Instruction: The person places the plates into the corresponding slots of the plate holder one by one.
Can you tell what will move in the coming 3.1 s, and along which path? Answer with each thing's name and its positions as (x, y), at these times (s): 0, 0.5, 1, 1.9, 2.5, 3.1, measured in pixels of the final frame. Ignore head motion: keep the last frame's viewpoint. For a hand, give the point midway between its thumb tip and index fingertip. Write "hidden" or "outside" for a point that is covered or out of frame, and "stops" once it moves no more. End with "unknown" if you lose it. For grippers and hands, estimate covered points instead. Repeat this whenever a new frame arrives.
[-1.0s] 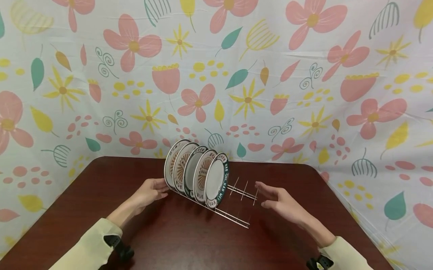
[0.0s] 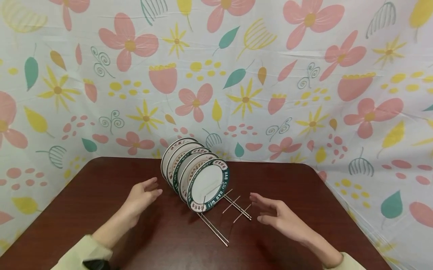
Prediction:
left hand: (169, 186) (211, 222) (221, 216) (210, 217) (200, 213) unknown
right hand: (259, 205) (252, 201) (248, 204) (237, 221) (224, 227) unknown

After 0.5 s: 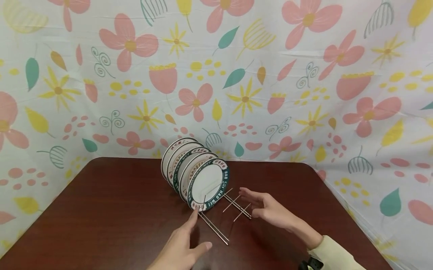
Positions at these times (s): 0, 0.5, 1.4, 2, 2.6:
left hand: (212, 221) (221, 215) (210, 216) (200, 213) unknown
right hand: (252, 200) (248, 203) (238, 220) (225, 226) unknown

